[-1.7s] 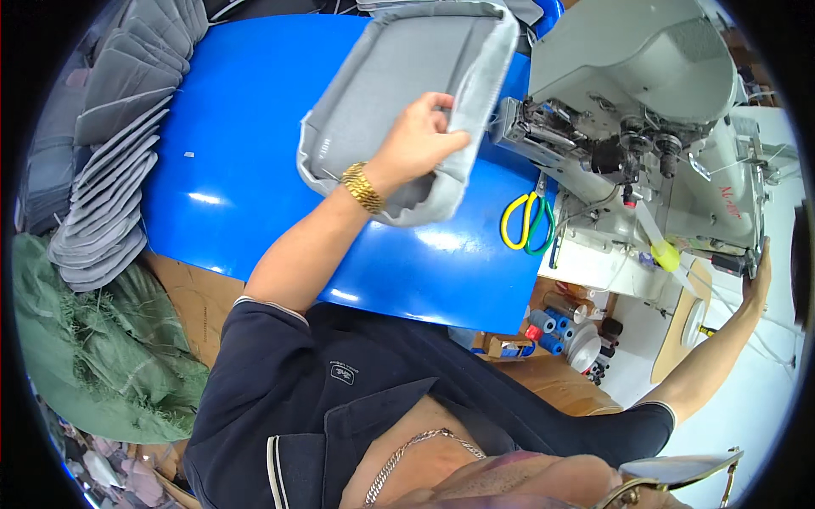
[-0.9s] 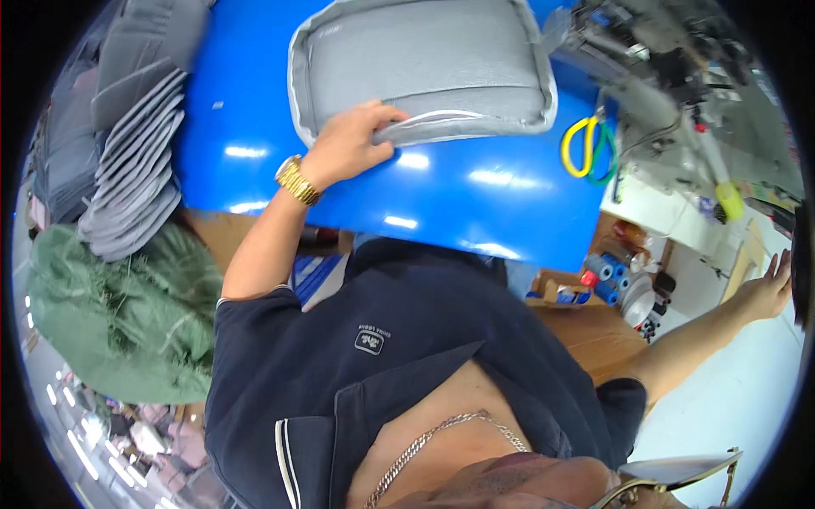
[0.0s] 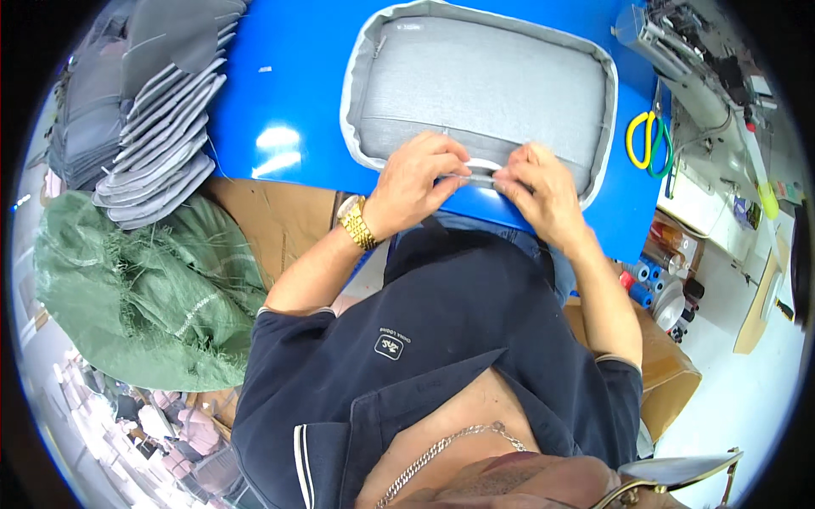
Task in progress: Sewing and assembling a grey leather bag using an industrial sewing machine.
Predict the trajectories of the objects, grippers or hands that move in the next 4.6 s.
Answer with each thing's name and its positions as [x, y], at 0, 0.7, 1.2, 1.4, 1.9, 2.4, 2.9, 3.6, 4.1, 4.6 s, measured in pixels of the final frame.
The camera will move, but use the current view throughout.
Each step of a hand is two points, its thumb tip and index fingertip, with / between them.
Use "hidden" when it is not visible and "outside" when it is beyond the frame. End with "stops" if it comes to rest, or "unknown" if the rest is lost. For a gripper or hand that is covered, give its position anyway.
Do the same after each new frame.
grey bag shell with zippered gusset: [481, 99] [479, 102] [507, 132] [506, 128] [522, 134] [483, 122] [490, 133] [490, 133] [490, 133] [490, 146]
grey padded bag panel with strap: [172, 45] [172, 45] [172, 45] [172, 45] [172, 45] [172, 45] [177, 33] outside [457, 14] [668, 136]
left hand: [459, 182]/[462, 173] [379, 40]/[362, 40] [389, 86]/[385, 103] [381, 75]/[383, 91] [468, 53]/outside [323, 95]/[305, 73] [146, 64]/[141, 55] unknown
right hand: [502, 185]/[504, 175] [482, 194]/[485, 187] [409, 121]/[415, 116] [407, 187]/[409, 175] [403, 136]/[401, 102] [465, 164]/[457, 113] [462, 173]/[456, 126] [577, 87]/[567, 56] [633, 74]/[618, 66] [619, 132]/[621, 110]

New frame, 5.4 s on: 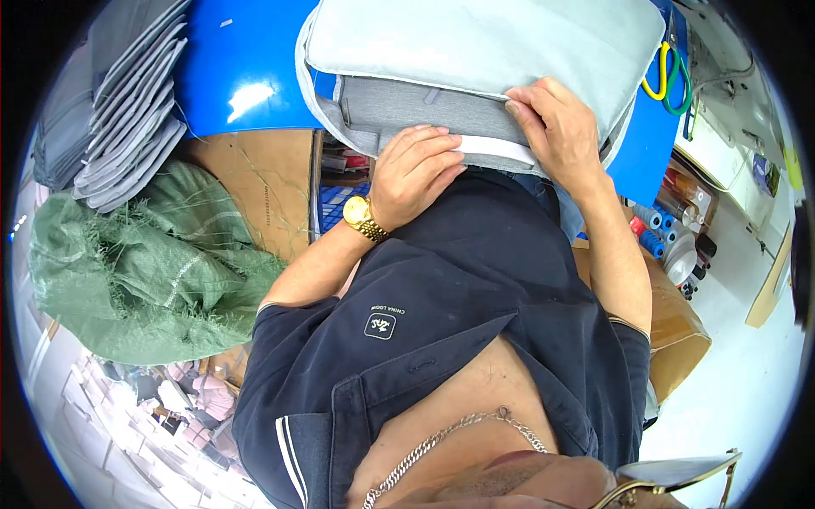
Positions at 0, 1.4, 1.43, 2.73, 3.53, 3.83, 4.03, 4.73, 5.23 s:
grey bag shell with zippered gusset: [465, 127] [544, 27] [547, 25] [534, 5] outside outside [518, 3] [546, 0] outside
grey padded bag panel with strap: [484, 45] outside outside outside outside hidden hidden hidden [545, 63]
left hand: [457, 167]/[457, 156] outside outside unknown
right hand: [510, 106]/[513, 97] [669, 51]/[687, 56] [669, 45]/[691, 54] [681, 57]/[680, 55] unknown

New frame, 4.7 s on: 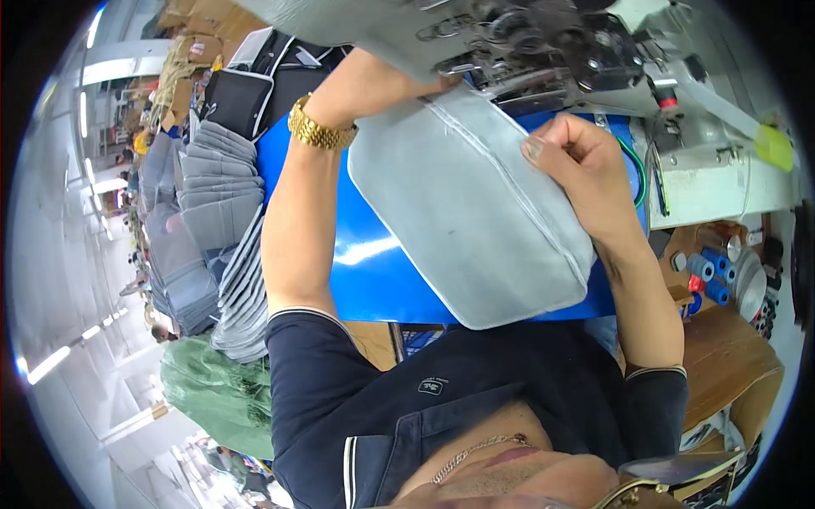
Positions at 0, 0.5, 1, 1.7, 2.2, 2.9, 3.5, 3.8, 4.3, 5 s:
grey bag shell with zippered gusset: [465, 210] [453, 182] [435, 135] [414, 106] [411, 106] [416, 127] [422, 108] [415, 97] [385, 132] [446, 213]
grey padded bag panel with strap: hidden [538, 220] [519, 206] [512, 189] [510, 134] [513, 133] [505, 132] [497, 122] [500, 162] [502, 215]
left hand: [452, 81]/[454, 51] [436, 80]/[427, 46] [480, 202]/[497, 162] [490, 148]/[500, 127] [486, 153]/[467, 136] [480, 203]/[509, 149] [483, 181]/[495, 141] [479, 155]/[497, 118] [493, 116]/[491, 102] [455, 100]/[440, 71]
right hand: [521, 146]/[536, 161] [499, 117]/[504, 131] [514, 183]/[507, 148] [503, 136]/[488, 116] [534, 154]/[520, 138] [488, 207]/[484, 198] [477, 159]/[484, 182] [476, 148]/[472, 176] [466, 143]/[473, 155] [490, 149]/[506, 164]

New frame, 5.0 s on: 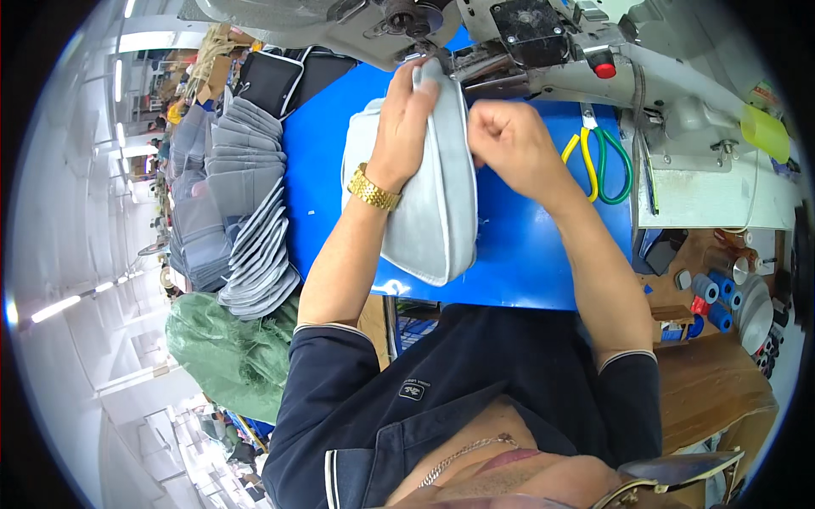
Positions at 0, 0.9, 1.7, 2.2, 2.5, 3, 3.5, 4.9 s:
grey bag shell with zippered gusset: [420, 185] [414, 136] [376, 110] [391, 120] [373, 132] [378, 115] [386, 112] [414, 200]
grey padded bag panel with strap: [472, 191] [477, 182] [479, 166] [480, 119] [473, 121] [473, 126] [474, 131] [458, 217]
left hand: [432, 87]/[428, 63] [434, 206]/[448, 163] [460, 126]/[463, 110] [424, 168]/[411, 160] [435, 165]/[450, 125] [421, 150]/[442, 110] [444, 167]/[457, 135] [438, 88]/[417, 52]
right hand: [461, 130]/[479, 145] [473, 196]/[505, 219] [473, 130]/[483, 156] [457, 161]/[450, 150] [453, 167]/[444, 169] [458, 146]/[474, 172] [446, 159]/[448, 183] [454, 116]/[462, 138]

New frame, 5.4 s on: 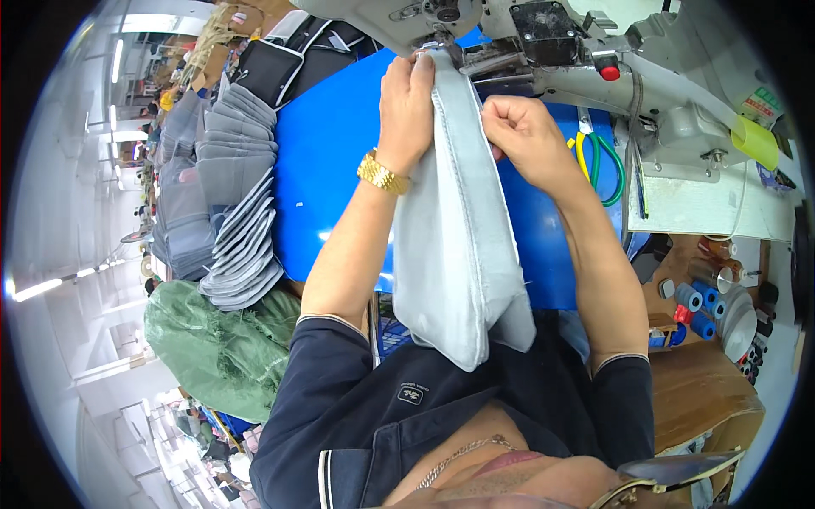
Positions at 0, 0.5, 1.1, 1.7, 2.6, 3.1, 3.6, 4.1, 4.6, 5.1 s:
grey bag shell with zippered gusset: [448, 216] [451, 217] [441, 204] [437, 155] [398, 61] [409, 97] [407, 90] [398, 78] [398, 90] [373, 110]
grey padded bag panel with strap: [512, 299] [513, 312] [494, 276] [501, 226] [465, 129] [482, 107] [474, 111] [467, 117] [474, 106] [451, 179]
left hand: [432, 62]/[432, 63] [483, 347]/[500, 284] [444, 308]/[478, 278] [463, 254]/[486, 220] [450, 105]/[458, 81] [427, 182]/[412, 148] [449, 131]/[432, 108] [420, 128]/[429, 98] [449, 125]/[460, 104] [459, 113]/[454, 94]
right hand: [472, 120]/[488, 143] [502, 281]/[517, 280] [487, 281]/[513, 296] [495, 224]/[508, 248] [476, 107]/[479, 122] [446, 138]/[433, 131] [462, 151]/[468, 158] [448, 147]/[460, 167] [444, 136]/[447, 163] [455, 109]/[451, 135]

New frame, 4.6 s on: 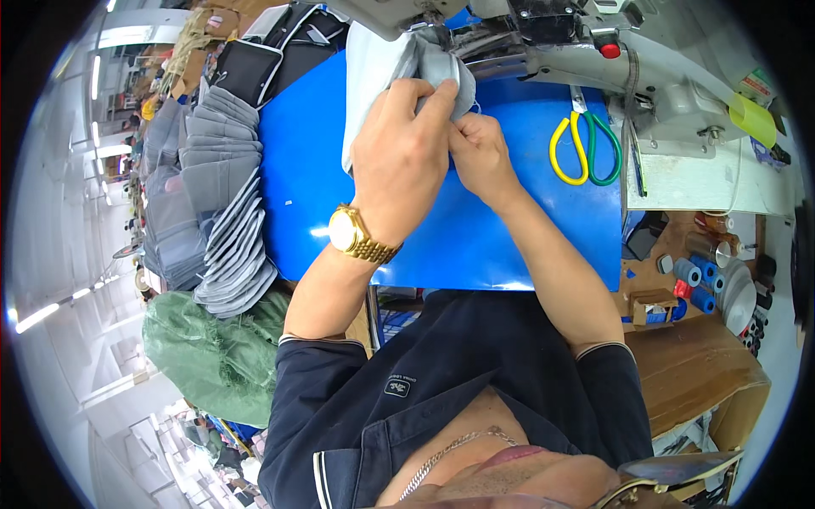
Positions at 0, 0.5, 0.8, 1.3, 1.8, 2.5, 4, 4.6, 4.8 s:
grey bag shell with zippered gusset: [385, 76] [360, 99] [369, 87] [405, 216] [405, 153] [395, 94] [366, 65] [352, 116] [353, 127]
grey padded bag panel with strap: [465, 89] [446, 166] [433, 213] [459, 213] [476, 175] [477, 122] [451, 87] [461, 79] hidden
left hand: [441, 109]/[451, 87] [450, 97]/[445, 77] [447, 96]/[442, 87] [457, 114]/[448, 97] [444, 229]/[447, 184] [449, 147]/[468, 121] [406, 101]/[424, 68] [445, 82]/[455, 68] [452, 74]/[454, 59]
right hand: [435, 122]/[439, 149] [445, 93]/[442, 120] [441, 145]/[458, 154] [462, 210]/[488, 218] [476, 189]/[488, 219] [470, 132]/[485, 167] [427, 107]/[416, 136] [436, 101]/[420, 127] [446, 95]/[430, 119]

